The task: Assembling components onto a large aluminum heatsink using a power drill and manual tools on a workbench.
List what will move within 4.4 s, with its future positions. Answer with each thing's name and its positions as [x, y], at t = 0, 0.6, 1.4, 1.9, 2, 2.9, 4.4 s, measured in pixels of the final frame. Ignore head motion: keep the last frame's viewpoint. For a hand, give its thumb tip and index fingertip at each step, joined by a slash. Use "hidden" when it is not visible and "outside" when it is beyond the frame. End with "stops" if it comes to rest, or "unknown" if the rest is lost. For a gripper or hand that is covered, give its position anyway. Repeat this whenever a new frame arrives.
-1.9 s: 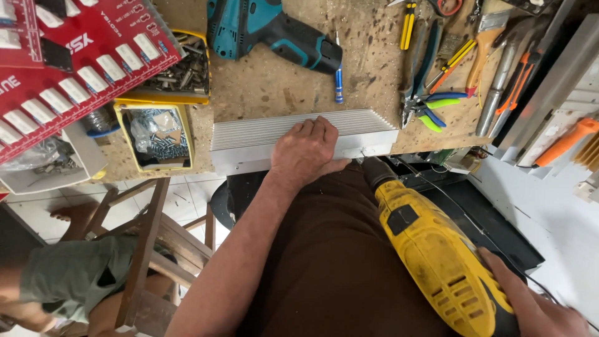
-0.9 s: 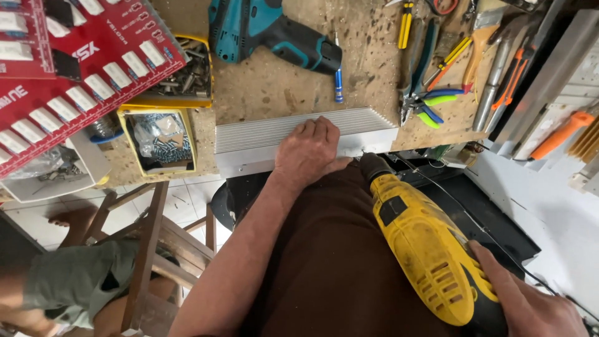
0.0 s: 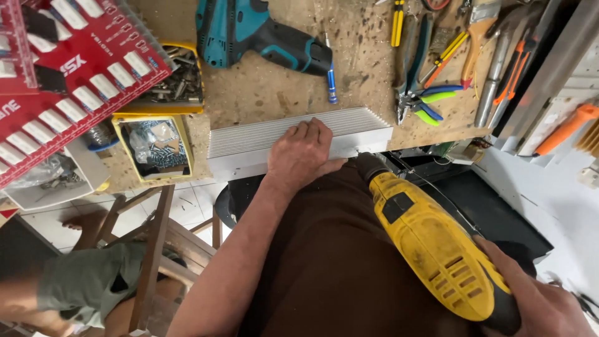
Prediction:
yellow power drill: [431, 242] [435, 240] [438, 247] [432, 247] [428, 244] [553, 118] [482, 58]
finned aluminum heatsink: [299, 142] [300, 143] [301, 142] [300, 142] [301, 143] [309, 145] [320, 129]
left hand: [348, 162]/[316, 124] [349, 162]/[316, 123] [349, 160]/[317, 124] [347, 161]/[317, 123] [349, 161]/[317, 124] [354, 157]/[324, 125] [351, 151]/[328, 113]
right hand: [457, 316]/[479, 232] [452, 314]/[478, 235] [454, 309]/[479, 231] [453, 322]/[475, 237] [453, 323]/[473, 237] [528, 179]/[528, 137] [493, 116]/[479, 93]

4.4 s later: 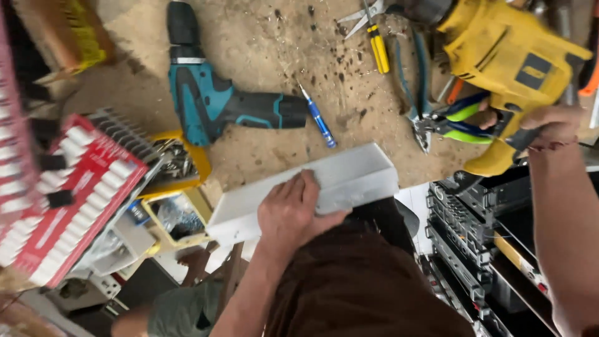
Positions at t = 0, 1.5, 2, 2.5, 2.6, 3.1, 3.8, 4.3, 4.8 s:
yellow power drill: [513, 61] [502, 88] stops
finned aluminum heatsink: [303, 192] [331, 178] [316, 187] [293, 201] stops
left hand: [346, 210]/[308, 174] [332, 169]/[337, 157] [323, 192]/[326, 171] [317, 195]/[293, 174] [332, 214]/[305, 179] stops
right hand: [566, 128]/[532, 101] [182, 232]/[188, 231] [203, 220]/[205, 216] [252, 246]/[245, 244] [334, 219]/[323, 217] [364, 205]/[359, 205] [347, 209]/[352, 206] [350, 202]/[358, 201] [351, 200]/[358, 204]

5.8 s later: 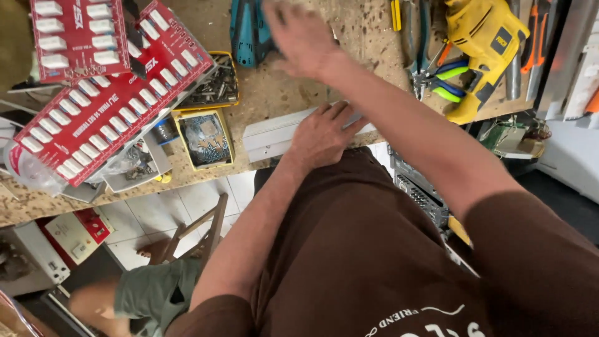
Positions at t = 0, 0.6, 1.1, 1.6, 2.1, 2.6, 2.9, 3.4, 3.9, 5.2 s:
teal cordless drill: [253, 28] [395, 26] [514, 173] [475, 172] [473, 169] [461, 172] [458, 172] [447, 175] [444, 161] [440, 185]
finned aluminum heatsink: [314, 129] [325, 128] [327, 124] [325, 125] [327, 125] [326, 125] [324, 126] [322, 126] stops
left hand: [344, 130]/[368, 117] [343, 136]/[378, 118] [345, 133]/[378, 119] [346, 134]/[377, 121] [346, 135]/[377, 121] [346, 134]/[377, 121] [348, 136]/[376, 122] [365, 135]/[370, 103] [377, 125]/[366, 100] [368, 131]/[366, 99]
right hand: [274, 63]/[270, 5] [373, 54]/[388, 26] [478, 196]/[505, 172] [452, 198]/[451, 196] [448, 195]/[460, 170] [448, 195]/[468, 185] [453, 200]/[479, 180] [438, 202]/[444, 153] [438, 192]/[438, 140] [437, 210]/[436, 156]

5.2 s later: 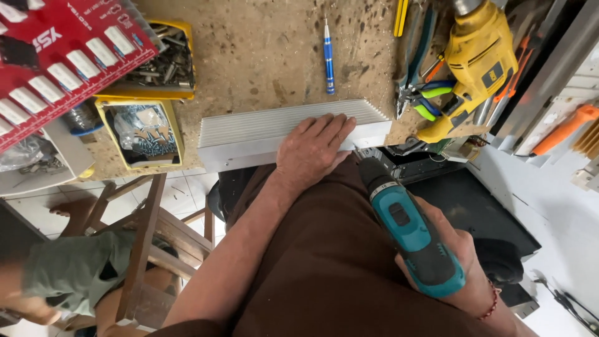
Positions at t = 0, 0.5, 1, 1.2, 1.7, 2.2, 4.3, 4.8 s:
teal cordless drill: [412, 234] [407, 238] [399, 247] [406, 249] [405, 249] [383, 244] [445, 196] [258, 18]
finned aluminum heatsink: [294, 135] [294, 135] [293, 134] [292, 134] [294, 130] [298, 131] [305, 130] [285, 136]
left hand: [346, 150]/[353, 120] [348, 145]/[352, 118] [349, 139]/[349, 116] [349, 139]/[350, 115] [355, 135]/[352, 111] [358, 133]/[355, 111] [373, 137]/[364, 116] [355, 148]/[355, 129]
right hand: [403, 253]/[413, 201] [398, 254]/[410, 202] [412, 246]/[408, 208] [411, 246]/[409, 212] [400, 250]/[409, 206] [401, 241]/[401, 199] [427, 205]/[432, 186] [279, 33]/outside

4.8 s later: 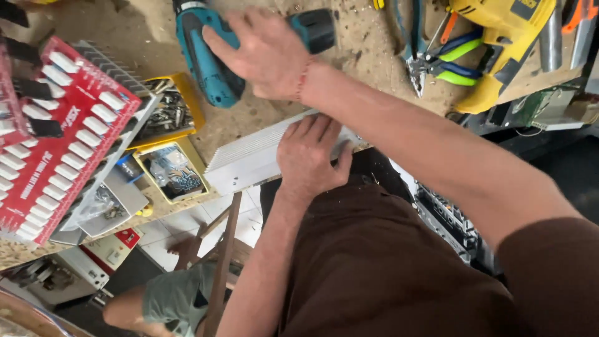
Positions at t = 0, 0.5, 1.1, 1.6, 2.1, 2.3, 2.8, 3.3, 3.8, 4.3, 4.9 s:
small blue screwdriver: [322, 74] [322, 74] [330, 46] [400, 181] [389, 179] [388, 175] [388, 176] [379, 164] [385, 167] [385, 170] [382, 165]
finned aluminum heatsink: [285, 150] [301, 140] [307, 145] [307, 145] [307, 145] [307, 145] [307, 145] [307, 145] [305, 148] [303, 147] [300, 148]
left hand: [346, 142]/[340, 122] [332, 148]/[330, 113] [343, 159]/[342, 119] [371, 181]/[368, 169] [380, 164]/[390, 164] [378, 161]/[388, 160] [375, 158]/[384, 159] [360, 168]/[363, 162] [327, 156]/[306, 122] [322, 150]/[311, 121] [308, 141]/[309, 123]
right hand: [248, 57]/[205, 28] [277, 47]/[283, 44] [353, 65]/[368, 75] [430, 212]/[418, 194] [390, 196]/[399, 193] [386, 190]/[397, 191] [386, 188]/[395, 187] [393, 182]/[394, 172] [385, 182]/[393, 184] [374, 169]/[377, 186] [382, 184]/[390, 183]

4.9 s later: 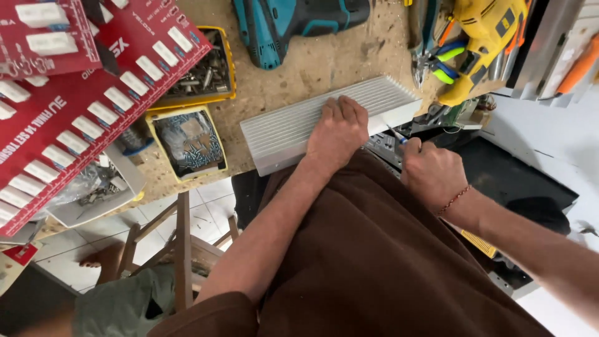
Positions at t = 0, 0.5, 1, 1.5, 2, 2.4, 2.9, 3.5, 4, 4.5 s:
small blue screwdriver: [402, 140] [409, 141] [406, 137] [420, 144] [404, 140] [410, 147] [405, 144] [403, 139] [403, 140] [396, 146]
right hand: [411, 155]/[418, 155] [404, 144]/[407, 153] [409, 156]/[417, 154] [413, 136]/[414, 147] [411, 151]/[416, 141] [410, 136]/[418, 148] [405, 153]/[414, 151] [406, 140]/[407, 158] [408, 150]/[411, 157] [402, 146]/[407, 163]

